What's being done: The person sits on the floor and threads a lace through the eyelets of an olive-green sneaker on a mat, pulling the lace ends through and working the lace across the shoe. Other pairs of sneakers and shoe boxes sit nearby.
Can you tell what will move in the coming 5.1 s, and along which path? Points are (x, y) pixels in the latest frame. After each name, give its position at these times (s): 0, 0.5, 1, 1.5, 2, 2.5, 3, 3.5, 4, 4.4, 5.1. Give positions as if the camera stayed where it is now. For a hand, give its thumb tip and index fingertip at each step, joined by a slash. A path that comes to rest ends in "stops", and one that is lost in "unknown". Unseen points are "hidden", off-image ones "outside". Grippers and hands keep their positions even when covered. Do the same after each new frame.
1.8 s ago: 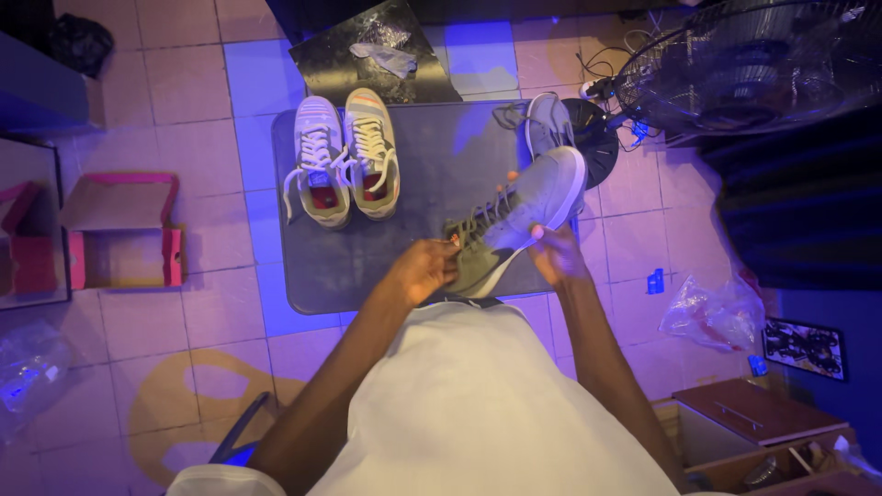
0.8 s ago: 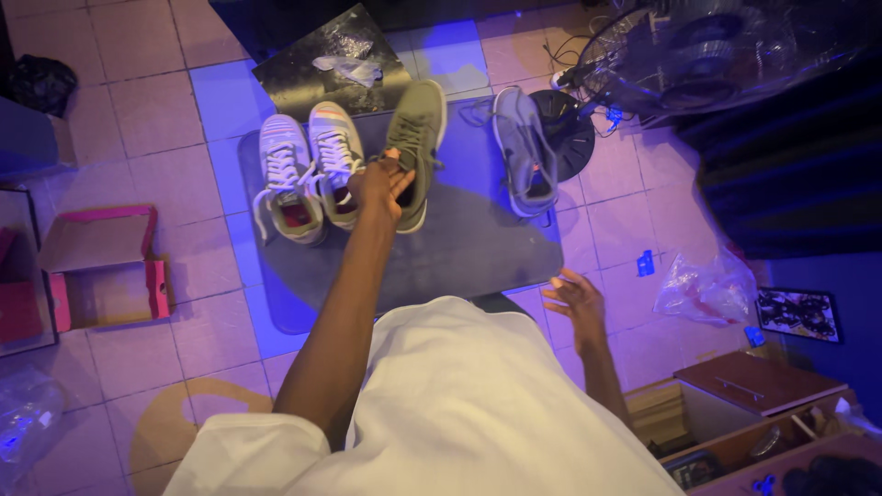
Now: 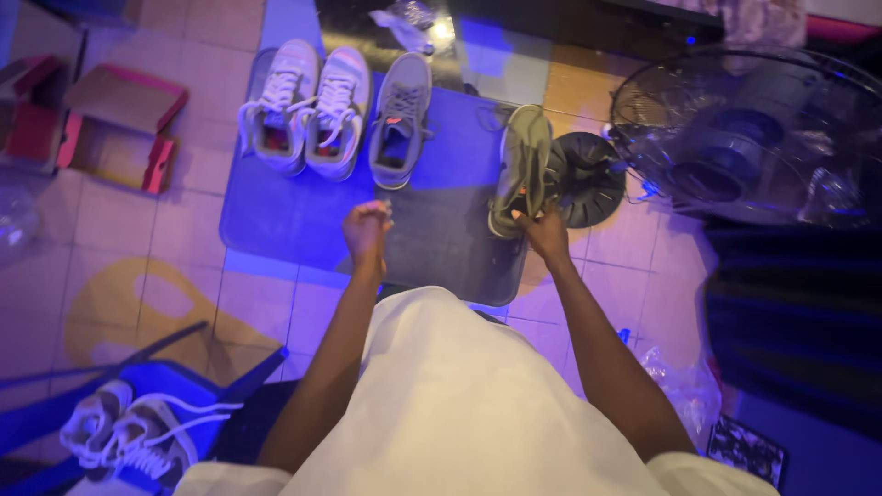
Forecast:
olive-green sneaker with open eyelets: (521, 171) (467, 214) (448, 223) (448, 223) (448, 223) (444, 226) (451, 219) stops
olive-green shoelace: (495, 118) (516, 184) (541, 262) (466, 247) (498, 281) (490, 246) (480, 272) (473, 283) (477, 287) (481, 289) (428, 200)
left hand: (384, 204)/(381, 201) (442, 259)/(436, 225) (392, 268)/(399, 263) (465, 241)/(469, 238) (447, 277)/(447, 273) (433, 193)/(427, 196) (444, 208)/(438, 206) (430, 198)/(424, 198) (432, 198)/(426, 196) (439, 203)/(430, 205) (405, 199)/(403, 196)
right hand: (515, 210)/(537, 201) (469, 267)/(474, 259) (571, 256)/(567, 252) (485, 260)/(501, 207) (539, 252)/(530, 240) (583, 210)/(581, 205) (495, 207)/(496, 208) (448, 202)/(446, 193) (447, 199)/(449, 184) (443, 198)/(444, 180) (451, 201)/(439, 177)

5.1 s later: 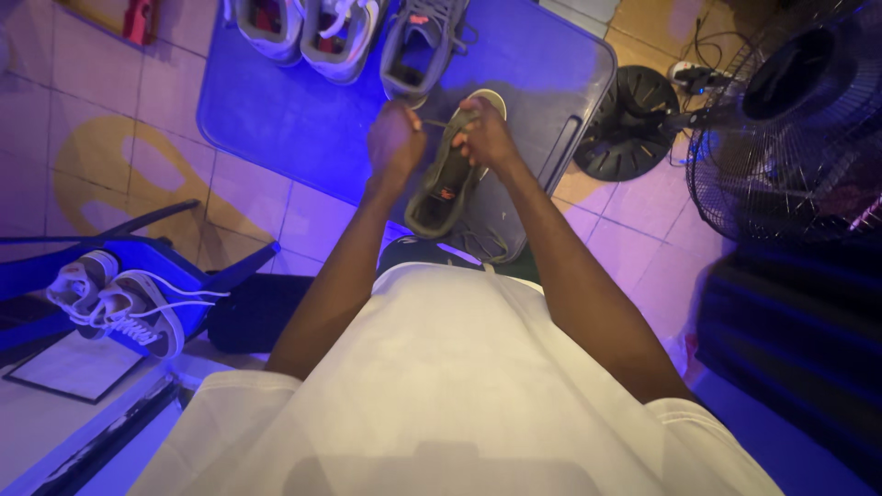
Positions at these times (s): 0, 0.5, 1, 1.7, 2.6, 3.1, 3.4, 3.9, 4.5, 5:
olive-green sneaker with open eyelets: (455, 165) (448, 171) (448, 171) (448, 171) (434, 137) (425, 144) stops
olive-green shoelace: (441, 125) (449, 118) (484, 146) (450, 137) (488, 175) (499, 221) (559, 163) (444, 102) (449, 108) (447, 110)
left hand: (414, 121)/(411, 116) (260, 104)/(259, 105) (242, 69)/(254, 66) outside (447, 172)/(446, 155) (455, 161)/(444, 155) (464, 157)/(470, 174) (448, 157)/(457, 163) (458, 166)/(448, 173) (460, 172)/(459, 168)
right hand: (466, 132)/(458, 99) (521, 158)/(519, 153) (661, 293)/(652, 296) (635, 366)/(624, 362) (727, 430)/(715, 419) (704, 314)/(690, 313) (799, 61)/(761, 92) (582, 89)/(575, 89) (472, 148)/(466, 153) (456, 155)/(449, 145)

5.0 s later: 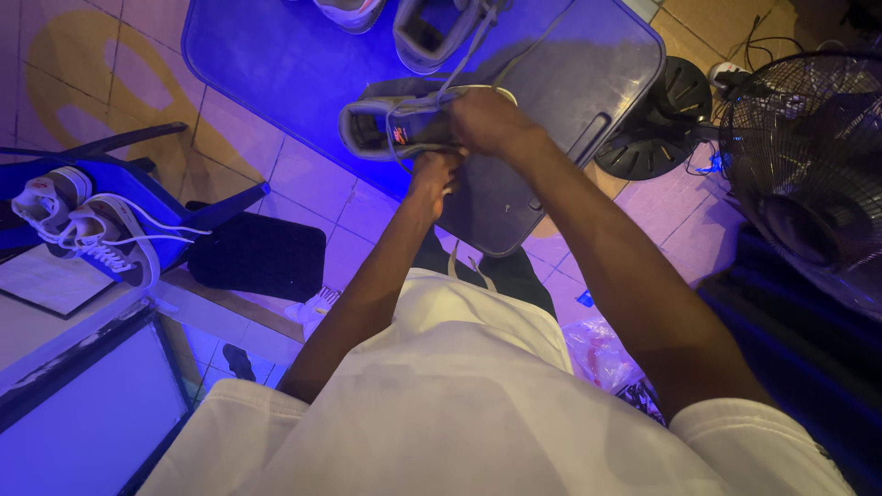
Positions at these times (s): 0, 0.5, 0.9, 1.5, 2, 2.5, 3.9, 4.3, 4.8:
olive-green sneaker with open eyelets: (426, 124) (427, 121) (428, 117) (417, 155) (417, 155) (417, 155) (435, 146) (438, 143) (435, 139)
olive-green shoelace: (462, 83) (460, 97) (446, 167) (447, 200) (475, 171) (469, 160) (411, 143) (296, 204) (134, 189)
left hand: (464, 155)/(465, 150) (463, 164)/(470, 163) (420, 218)/(424, 226) (427, 205)/(444, 196) (463, 194)/(484, 158) (458, 182)/(474, 150) (285, 113)/(315, 120) (130, 257)/(170, 267) outside
right hand: (462, 139)/(456, 126) (471, 130)/(464, 118) (475, 104)/(487, 92) (465, 233)/(448, 231) (495, 219)/(496, 206) (463, 204)/(463, 193) (481, 168)/(507, 158) (493, 154)/(511, 158) (494, 154)/(513, 158)

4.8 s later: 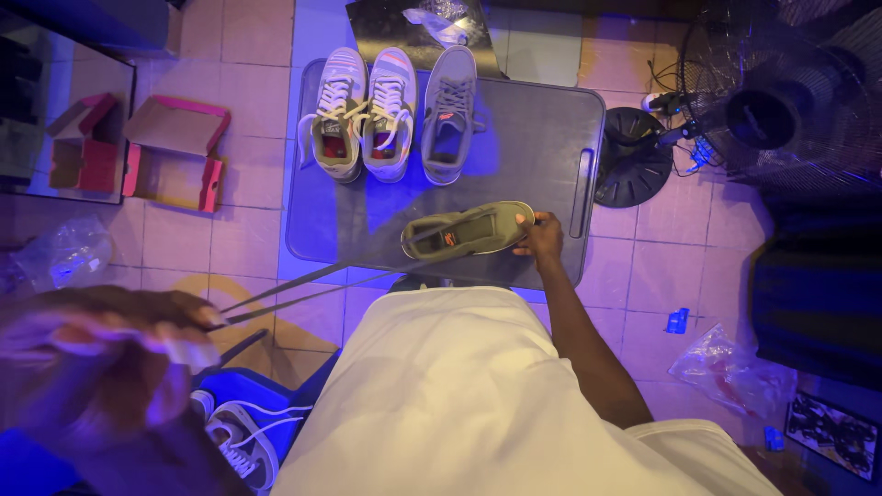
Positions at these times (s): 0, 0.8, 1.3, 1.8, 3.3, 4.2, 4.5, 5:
olive-green shoelace: (338, 276) (452, 238) (490, 205) (543, 232) (488, 214) (489, 218) (487, 222) (477, 180)
left hand: (105, 346)/(131, 323) (467, 198)/(469, 176) (394, 134)/(392, 130) (381, 162)/(384, 149) (478, 207)/(478, 205) (482, 193)/(473, 195) (473, 185)/(466, 189) (477, 147)/(479, 159)
right hand: (517, 216)/(533, 215) (460, 223)/(457, 198) (578, 224)/(575, 214) (717, 221)/(705, 222) (493, 220)/(492, 222) (492, 225)/(495, 226) (499, 256)/(503, 260) (501, 182)/(509, 173)

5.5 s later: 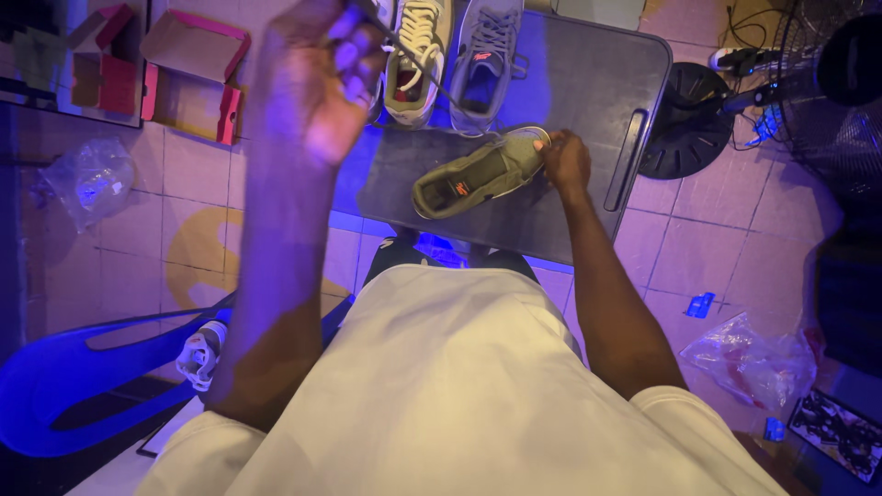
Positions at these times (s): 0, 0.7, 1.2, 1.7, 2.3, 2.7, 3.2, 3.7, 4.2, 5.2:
olive-green shoelace: (448, 99) (386, 103) (434, 166) (473, 132) (530, 142) (533, 140) (495, 156) (486, 165) stops
left hand: outside/(328, 9) outside/(186, 68) (367, 178)/(365, 178) (196, 81)/(220, 116) (506, 187)/(524, 218) (503, 180)/(530, 193) (495, 204)/(514, 219) (500, 211)/(513, 216) (502, 211)/(510, 209) (502, 212)/(504, 213)
right hand: (535, 143)/(547, 138) (536, 120)/(555, 107) (425, 154)/(418, 164) outside outside outside (539, 187)/(540, 187) (514, 194)/(508, 195) (511, 211)/(508, 197) (507, 210)/(506, 198)

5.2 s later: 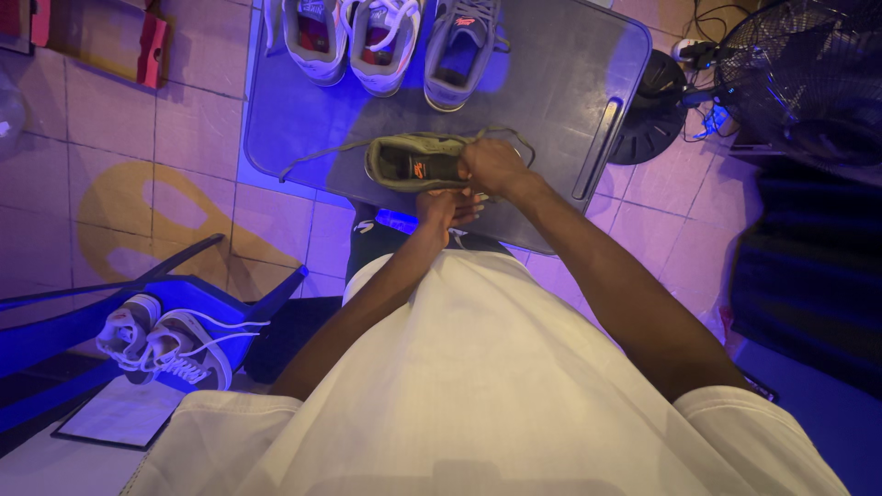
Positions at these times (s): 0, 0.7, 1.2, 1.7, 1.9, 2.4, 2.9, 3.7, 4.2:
olive-green shoelace: (459, 141) (458, 143) (459, 191) (415, 210) (399, 232) (364, 273) (394, 273) (429, 165) (530, 158)
left hand: (466, 189)/(468, 190) (469, 191)/(468, 186) (439, 213)/(444, 218) (330, 272)/(338, 269) (320, 296)/(329, 291) (225, 404)/(248, 392) (317, 366)/(335, 349) (262, 261)/(293, 235) (361, 203)/(402, 151)
right hand: (472, 187)/(471, 175) (472, 178)/(472, 173) (476, 169)/(466, 166) (511, 141)/(504, 134) (517, 139)/(522, 122) (492, 165)/(499, 139) (492, 162)/(502, 137) (495, 142)/(485, 133) (718, 88)/(710, 69)

